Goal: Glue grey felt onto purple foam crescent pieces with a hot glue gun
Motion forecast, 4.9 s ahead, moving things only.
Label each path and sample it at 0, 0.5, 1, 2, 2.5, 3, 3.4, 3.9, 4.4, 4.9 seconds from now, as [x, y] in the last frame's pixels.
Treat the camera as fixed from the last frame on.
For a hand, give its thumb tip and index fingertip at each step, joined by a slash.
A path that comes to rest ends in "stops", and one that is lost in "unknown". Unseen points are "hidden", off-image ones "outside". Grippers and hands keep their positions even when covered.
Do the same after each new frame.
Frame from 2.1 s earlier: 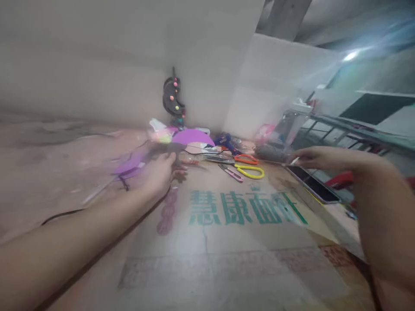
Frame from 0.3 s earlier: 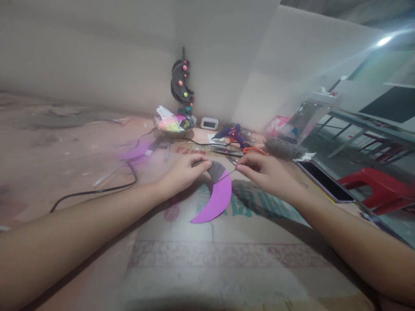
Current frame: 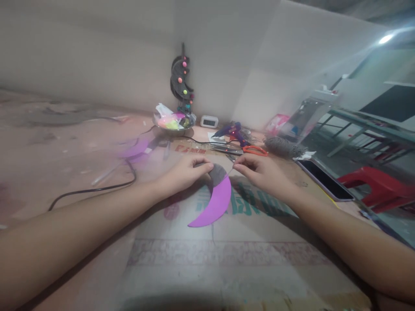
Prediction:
purple foam crescent with grey wrapping: [222, 186] [222, 189] [224, 191] [222, 175] [224, 177] [225, 179] [224, 178] [223, 180] stops
left hand: [214, 166]/[214, 174] [216, 170]/[216, 177] [218, 170]/[217, 177] [219, 175]/[213, 181] [219, 184]/[214, 189] [219, 184]/[213, 189] [220, 184]/[213, 190] [220, 174]/[211, 183] [219, 166]/[213, 174] [215, 163]/[210, 166]
right hand: [234, 165]/[235, 170] [235, 165]/[235, 170] [232, 169]/[229, 168] [227, 170]/[229, 179] [221, 174]/[220, 173] unknown

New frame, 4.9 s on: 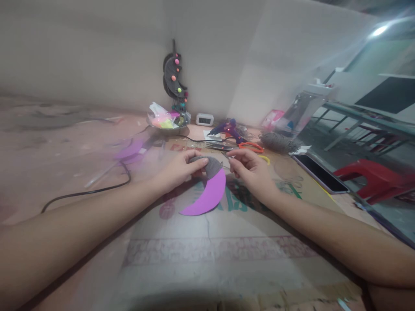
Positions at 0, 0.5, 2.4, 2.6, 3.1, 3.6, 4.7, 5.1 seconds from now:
purple foam crescent with grey wrapping: [217, 180] [217, 180] [224, 162] [224, 165] [217, 160] stops
small pink-handled thread snips: hidden hidden [242, 148] [242, 155] [232, 164] [225, 170] [224, 169] [227, 166]
left hand: [210, 161]/[205, 164] [210, 161]/[206, 164] [206, 158]/[202, 164] [210, 161]/[205, 173] [210, 162]/[208, 172] stops
right hand: [229, 159]/[229, 158] [223, 166]/[223, 171] [237, 150]/[234, 153] [228, 161]/[233, 166] [234, 167]/[226, 154] [229, 172]/[224, 165] [230, 172]/[224, 166] [231, 170]/[226, 162]

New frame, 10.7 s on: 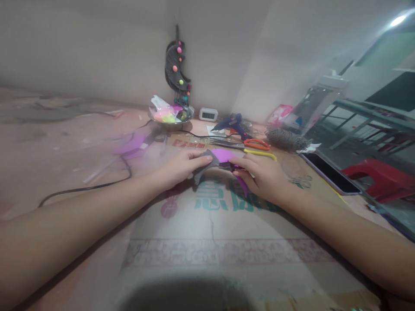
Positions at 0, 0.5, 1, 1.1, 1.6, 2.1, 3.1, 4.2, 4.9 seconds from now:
purple foam crescent with grey wrapping: [220, 156] [221, 158] [220, 158] [221, 158] [226, 159] [231, 159] [224, 149] [227, 160] [225, 165]
small pink-handled thread snips: [230, 167] [229, 169] [228, 169] [228, 169] [242, 151] [251, 154] [257, 194] [256, 146] [246, 160]
left hand: [214, 159]/[212, 169] [215, 161]/[213, 170] [215, 162]/[213, 171] [215, 162]/[213, 171] [216, 159]/[208, 171] [214, 160]/[211, 167] [209, 153]/[208, 159] [212, 155]/[206, 166] [218, 174]/[218, 166]
right hand: [236, 170]/[229, 163] [235, 171]/[229, 165] [235, 171]/[228, 165] [235, 171]/[228, 166] [244, 159]/[240, 149] [244, 156]/[247, 161] [242, 183]/[233, 188] [242, 148]/[243, 158] [231, 163]/[236, 172]

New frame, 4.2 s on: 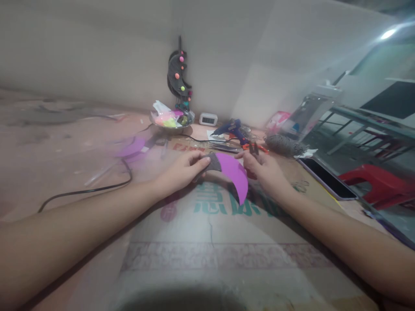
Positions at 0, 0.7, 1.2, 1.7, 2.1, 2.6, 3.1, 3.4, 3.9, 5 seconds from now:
purple foam crescent with grey wrapping: [226, 164] [224, 169] [225, 170] [225, 173] [225, 173] [225, 173] [223, 164] [225, 167] [230, 164] [228, 163]
small pink-handled thread snips: [254, 151] [245, 164] [248, 164] [229, 170] [228, 170] [228, 170] [229, 186] [242, 166] [248, 160] [228, 174]
left hand: [212, 160]/[206, 169] [217, 178]/[217, 170] [213, 167]/[205, 178] [212, 169]/[206, 178] [214, 169]/[210, 178] [214, 169]/[208, 179] [209, 158]/[204, 174] [209, 159]/[205, 176] [214, 170]/[210, 176] [214, 165]/[208, 175]
right hand: [241, 153]/[242, 162] [230, 167]/[235, 177] [241, 166]/[235, 156] [234, 172]/[224, 163] [234, 171]/[225, 164] [234, 171]/[224, 164] [231, 190]/[220, 177] [231, 171]/[232, 165] [239, 160]/[242, 170] [229, 176]/[226, 171]

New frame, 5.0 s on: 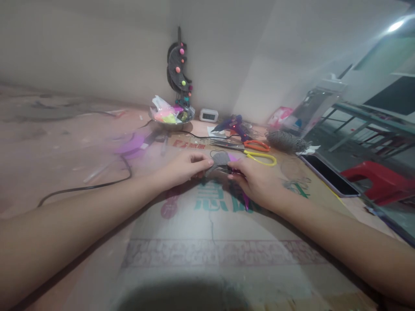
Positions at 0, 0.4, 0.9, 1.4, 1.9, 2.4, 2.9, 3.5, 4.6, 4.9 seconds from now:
left hand: [215, 162]/[209, 172] [215, 163]/[209, 172] [215, 163]/[208, 173] [215, 164]/[208, 173] [215, 163]/[207, 173] [214, 165]/[207, 173] [215, 163]/[208, 173] [215, 168]/[220, 165] [217, 170]/[217, 171] [217, 171]/[215, 173]

